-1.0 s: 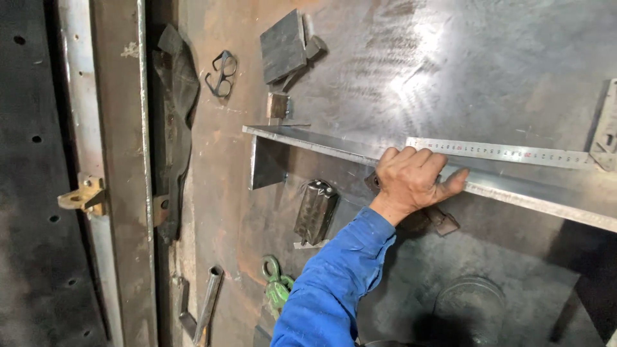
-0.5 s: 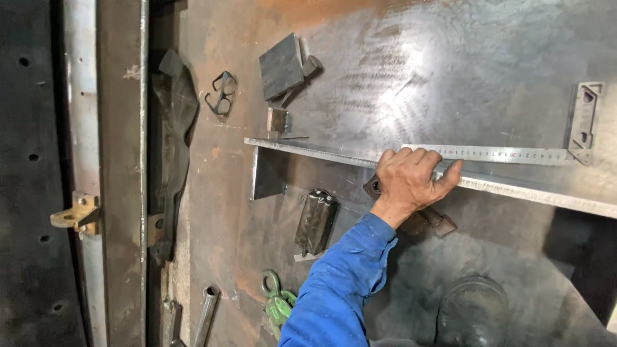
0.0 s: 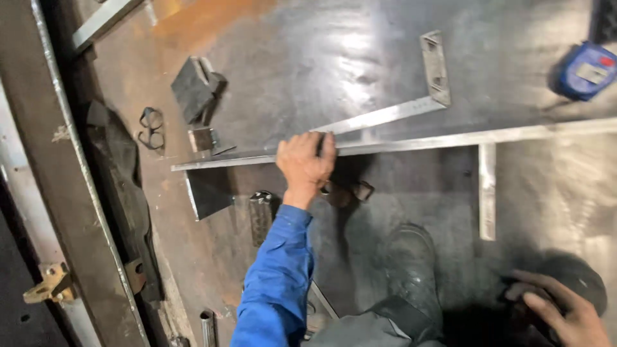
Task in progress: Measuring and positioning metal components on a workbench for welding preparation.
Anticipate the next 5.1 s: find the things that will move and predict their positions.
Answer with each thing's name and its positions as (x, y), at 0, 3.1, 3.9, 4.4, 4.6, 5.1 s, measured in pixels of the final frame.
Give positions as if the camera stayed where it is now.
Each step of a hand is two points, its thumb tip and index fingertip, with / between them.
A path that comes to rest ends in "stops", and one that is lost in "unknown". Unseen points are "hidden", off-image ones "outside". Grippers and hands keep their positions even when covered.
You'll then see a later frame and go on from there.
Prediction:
long steel plate with ribs: (415, 145) outside (474, 124) (401, 138) (395, 138) (433, 128)
left hand: (331, 137)/(322, 142) (551, 83)/(498, 96) (568, 90)/(530, 108) (409, 113)/(404, 119) (366, 119)/(357, 125) (346, 122)/(326, 132)
right hand: (524, 293)/(519, 279) (485, 237)/(474, 224) unknown

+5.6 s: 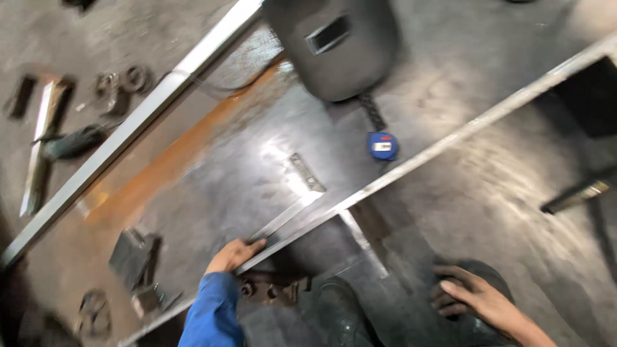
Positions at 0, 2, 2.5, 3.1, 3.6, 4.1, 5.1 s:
long steel plate with ribs: (362, 196) hidden hidden (362, 178) (350, 200) (370, 197) (351, 206)

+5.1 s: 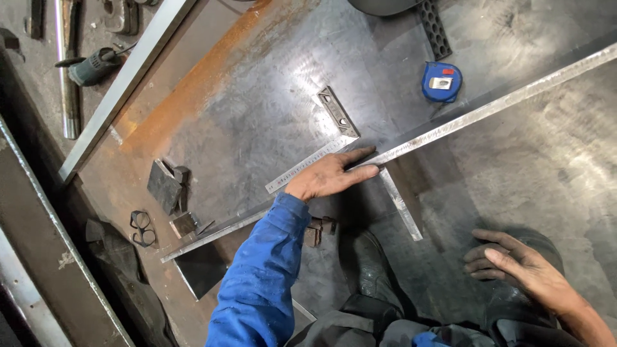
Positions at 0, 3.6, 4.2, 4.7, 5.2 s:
long steel plate with ribs: (390, 154) (256, 197) (264, 200) (288, 208) (284, 214)
left hand: (373, 169)/(371, 149) (220, 295)/(210, 303) (224, 295)/(213, 302) stops
right hand: (488, 245)/(478, 236) (279, 208)/(263, 185) (270, 210)/(263, 199) (290, 209)/(279, 194) (286, 216)/(275, 197)

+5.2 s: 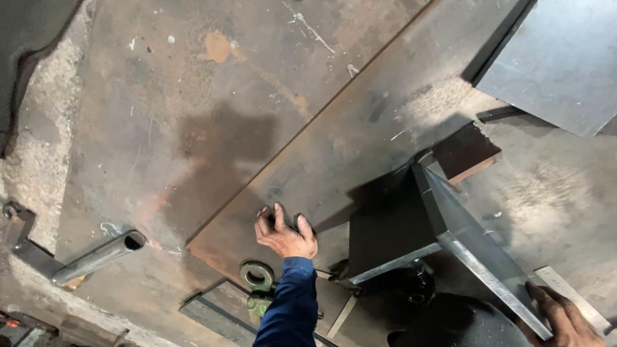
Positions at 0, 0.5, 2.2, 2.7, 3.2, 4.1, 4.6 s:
long steel plate with ribs: (463, 246) (492, 224) hidden hidden hidden (513, 278) (506, 277)
right hand: (520, 320)/(533, 287) (532, 305)/(543, 293) unknown

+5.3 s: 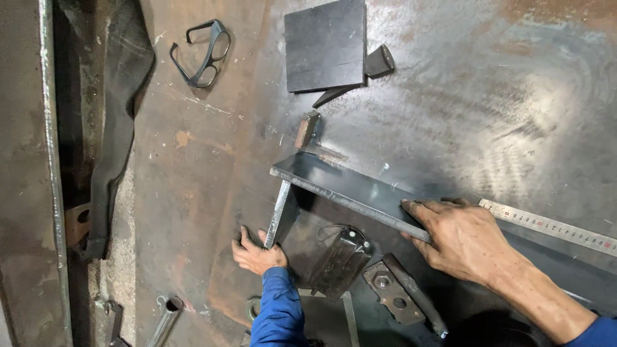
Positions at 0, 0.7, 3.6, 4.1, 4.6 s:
long steel plate with ribs: (390, 207) (479, 252) outside stops
left hand: (262, 232)/(242, 228) (267, 234)/(243, 227) (603, 217)/(550, 216) (612, 218)/(558, 205) (568, 206)/(527, 188)
right hand: (407, 239)/(406, 202) (413, 238)/(419, 212) unknown

